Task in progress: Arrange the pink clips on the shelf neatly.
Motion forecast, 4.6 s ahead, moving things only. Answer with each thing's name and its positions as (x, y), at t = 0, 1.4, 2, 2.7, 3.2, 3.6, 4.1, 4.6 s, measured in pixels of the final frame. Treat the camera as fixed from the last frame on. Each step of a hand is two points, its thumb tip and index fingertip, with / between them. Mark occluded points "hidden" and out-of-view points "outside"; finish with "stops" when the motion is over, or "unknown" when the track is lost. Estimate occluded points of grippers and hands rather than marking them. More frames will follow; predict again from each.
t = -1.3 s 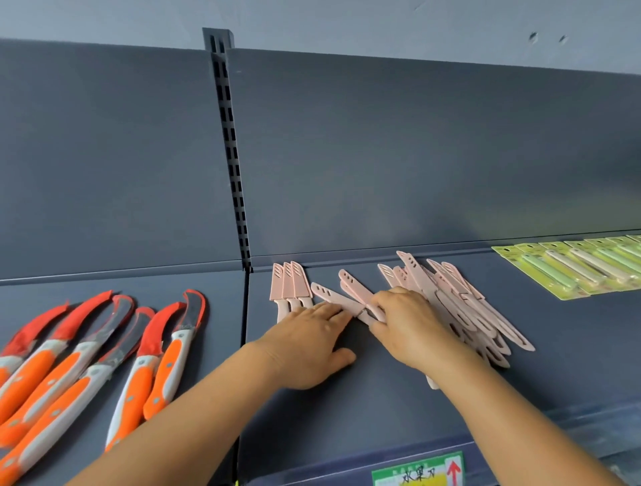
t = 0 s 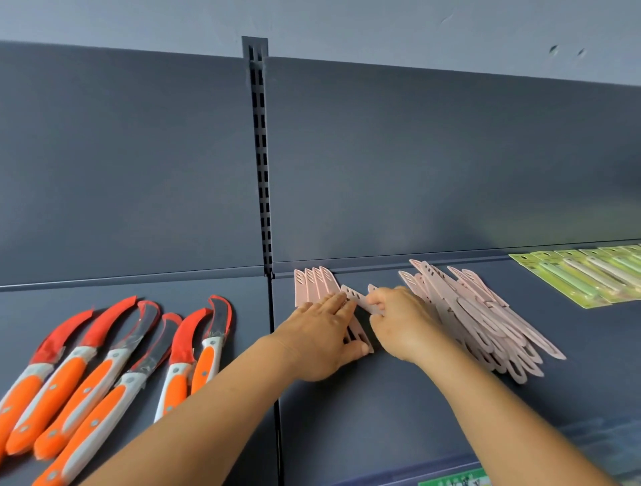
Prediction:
pink sheathed knife: (374, 307) (349, 296) stops
pink sheathed knife: hidden (409, 311) (375, 299) (363, 295) stops
pink sheathed knife: hidden hidden hidden hidden hidden hidden (445, 286) (375, 293)
pink sheathed knife: hidden hidden hidden hidden hidden hidden (450, 278) (382, 290)
left hand: (372, 343)/(359, 292) (385, 342)/(370, 302) (386, 346)/(368, 302) (394, 345)/(384, 298) (398, 347)/(389, 306) stops
right hand: (381, 310)/(365, 303) (416, 320)/(410, 318) (388, 298)/(381, 299) (398, 297)/(389, 289) (425, 327)/(416, 319) (456, 314)/(448, 305) (455, 289)/(452, 285) (389, 295)/(379, 288)

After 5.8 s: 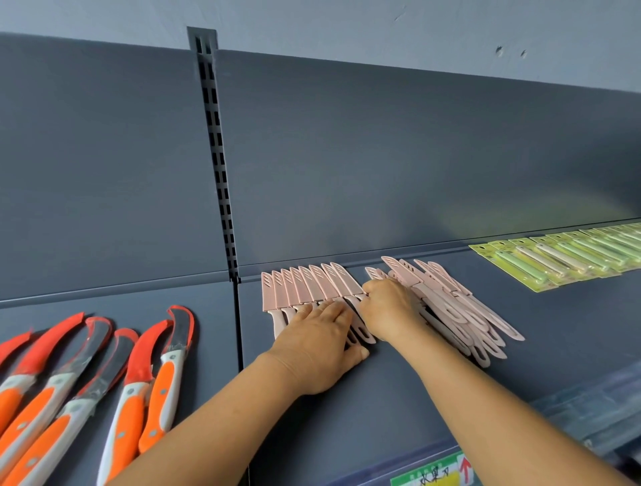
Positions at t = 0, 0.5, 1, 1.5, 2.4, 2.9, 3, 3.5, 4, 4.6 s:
pink sheathed knife: hidden hidden hidden (437, 296) (359, 285) (363, 289) stops
pink sheathed knife: hidden hidden hidden hidden hidden (398, 294) (399, 294) (378, 286) stops
pink sheathed knife: hidden hidden hidden hidden hidden hidden hidden hidden (423, 293) (400, 287)
left hand: (367, 343)/(354, 303) (383, 342)/(373, 294) (394, 338)/(385, 298) (394, 338)/(384, 298) (390, 325)/(377, 288) (400, 334)/(393, 301) (400, 334)/(389, 299) (399, 332)/(383, 295) (402, 329)/(390, 289) (410, 321)/(397, 292)
right hand: (376, 298)/(374, 303) (395, 302)/(384, 290) (436, 304)/(419, 283) (445, 312)/(437, 304) (375, 282)/(360, 274) (401, 303)/(396, 294) (408, 304)/(404, 301) (384, 294)/(374, 289) (421, 297)/(415, 283) (413, 290)/(400, 281)

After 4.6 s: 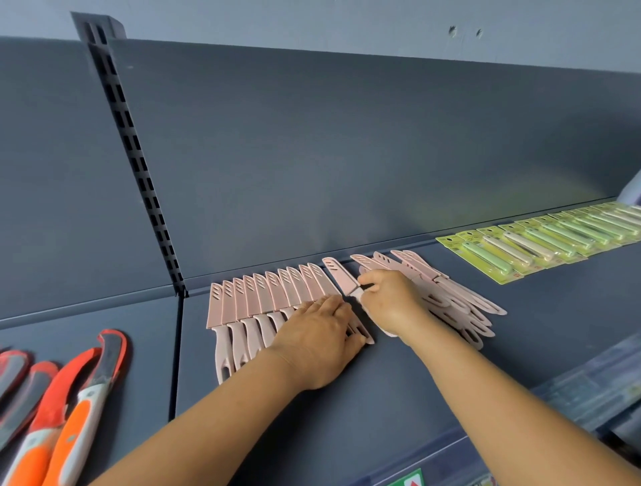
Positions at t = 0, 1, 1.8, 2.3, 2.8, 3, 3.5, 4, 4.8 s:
pink sheathed knife: (356, 291) (338, 291) stops
pink sheathed knife: hidden (395, 297) (351, 288) stops
pink sheathed knife: hidden hidden hidden (398, 282) (383, 284) (376, 285) (364, 284) stops
pink sheathed knife: hidden hidden hidden hidden hidden hidden (403, 287) (398, 284) (374, 280)
left hand: (364, 329)/(353, 297) (380, 331)/(365, 294) (381, 330)/(369, 292) (391, 331)/(380, 294) (389, 332)/(378, 295) (389, 332)/(377, 299) (396, 330)/(387, 286) (409, 333)/(398, 298) (414, 329)/(400, 289)
right hand: (371, 293)/(358, 283) (412, 309)/(404, 305) (369, 290)/(356, 281) (412, 296)/(406, 286) (411, 291)/(390, 278) (399, 298)/(386, 293) (408, 290)/(405, 286) (416, 292)/(404, 284) (429, 291)/(423, 276)

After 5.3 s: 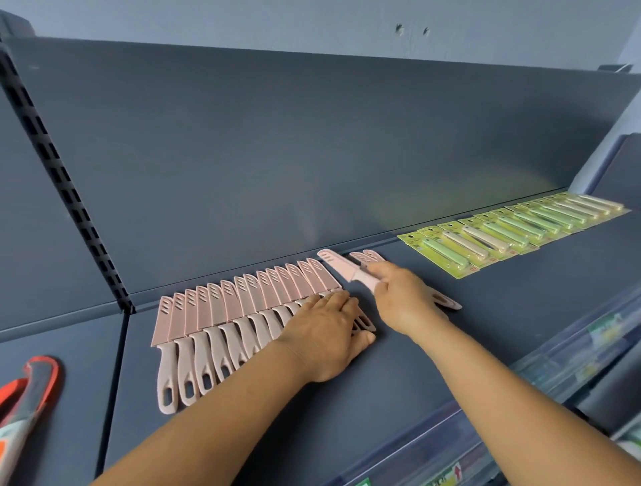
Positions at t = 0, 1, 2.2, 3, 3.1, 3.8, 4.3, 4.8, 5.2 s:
pink sheathed knife: (358, 275) (338, 281) stops
pink sheathed knife: hidden (394, 286) (357, 283) (346, 278) stops
pink sheathed knife: hidden hidden (379, 274) (362, 279) (362, 279) (357, 275) stops
pink sheathed knife: hidden hidden hidden hidden hidden hidden hidden (408, 269) (395, 267)
left hand: (372, 329)/(358, 294) (383, 323)/(371, 291) (384, 317)/(373, 282) (383, 314)/(369, 280) (384, 313)/(368, 278) (395, 310)/(380, 283) (394, 312)/(380, 282) (411, 312)/(400, 283) (412, 313)/(401, 283)
right hand: (383, 282)/(367, 264) (408, 294)/(400, 279) (394, 295)/(381, 289) (374, 275)/(364, 278) (370, 275)/(364, 284) (399, 283)/(395, 284) (392, 279)/(388, 288) (420, 284)/(409, 272) (402, 277)/(395, 279)

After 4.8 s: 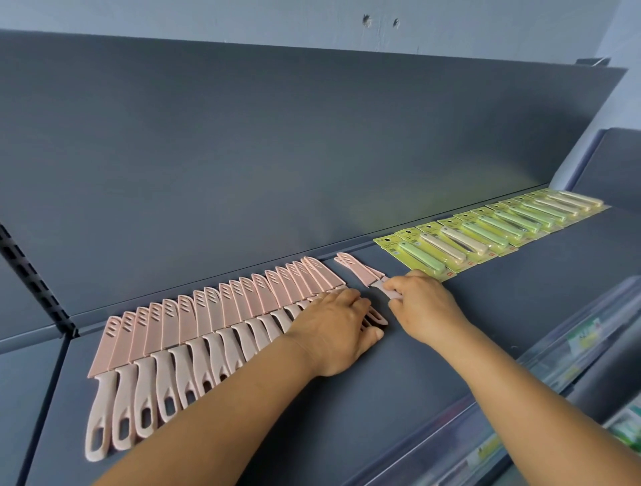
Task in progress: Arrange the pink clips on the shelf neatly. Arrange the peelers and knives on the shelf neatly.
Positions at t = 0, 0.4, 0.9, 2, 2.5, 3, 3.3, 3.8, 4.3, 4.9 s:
pink sheathed knife: (372, 281) (357, 278) (351, 280) (351, 280) (351, 280) hidden hidden hidden hidden hidden
pink sheathed knife: (381, 277) (366, 275) (369, 276) (363, 276) (362, 277) hidden hidden hidden hidden hidden
left hand: (381, 326)/(371, 293) (381, 327)/(372, 294) (381, 325)/(371, 288) (392, 325)/(381, 289) (394, 324)/(374, 285) (268, 369)/(250, 318) outside outside outside outside
right hand: (393, 293)/(383, 279) (374, 286)/(368, 288) (387, 278)/(380, 277) (380, 287)/(381, 298) (379, 287)/(370, 280) (264, 329)/(261, 291) outside/(1, 450) outside outside outside

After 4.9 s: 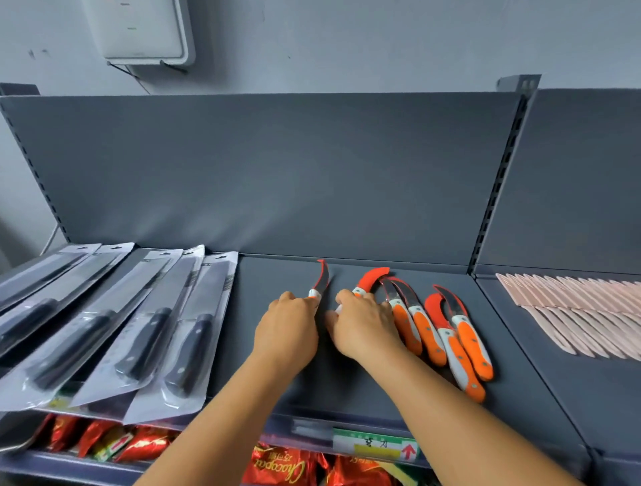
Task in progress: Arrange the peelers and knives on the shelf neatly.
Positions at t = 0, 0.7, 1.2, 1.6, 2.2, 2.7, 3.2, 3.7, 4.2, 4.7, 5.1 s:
orange curved knife: (359, 293) (346, 295) (331, 300) (340, 293) stops
orange curved knife: (398, 311) (398, 311) (398, 311) (398, 311) (396, 305) (377, 293) (369, 293) stops
orange curved knife: (421, 319) (421, 319) (421, 319) (421, 319) (417, 314) (395, 299) stops
orange curved knife: (450, 341) (450, 341) (450, 341) (450, 341) (450, 341) (450, 341) (450, 341) (444, 333) (434, 313) (434, 313) (425, 308)
orange curved knife: (465, 329) (465, 329) (465, 329) (465, 329) (465, 329) (465, 329) (465, 329) (461, 322) (472, 319) (462, 317) (451, 311)
left hand: (306, 306)/(314, 299) (321, 323)/(319, 293) (311, 332)/(323, 288) (316, 326)/(327, 290) (430, 355)/(420, 311) (392, 323)/(392, 294) (375, 314)/(375, 307) (499, 395)/(479, 349) (438, 339)/(441, 323) (444, 338)/(443, 318) (445, 339)/(432, 323)
right hand: (329, 311)/(339, 307) (364, 319)/(369, 284) (323, 335)/(323, 291) (322, 323)/(331, 286) (430, 344)/(411, 301) (387, 340)/(383, 313) (379, 329)/(381, 309) (477, 346)/(447, 330) (462, 351)/(461, 327) (466, 349)/(457, 306) (452, 344)/(442, 311)

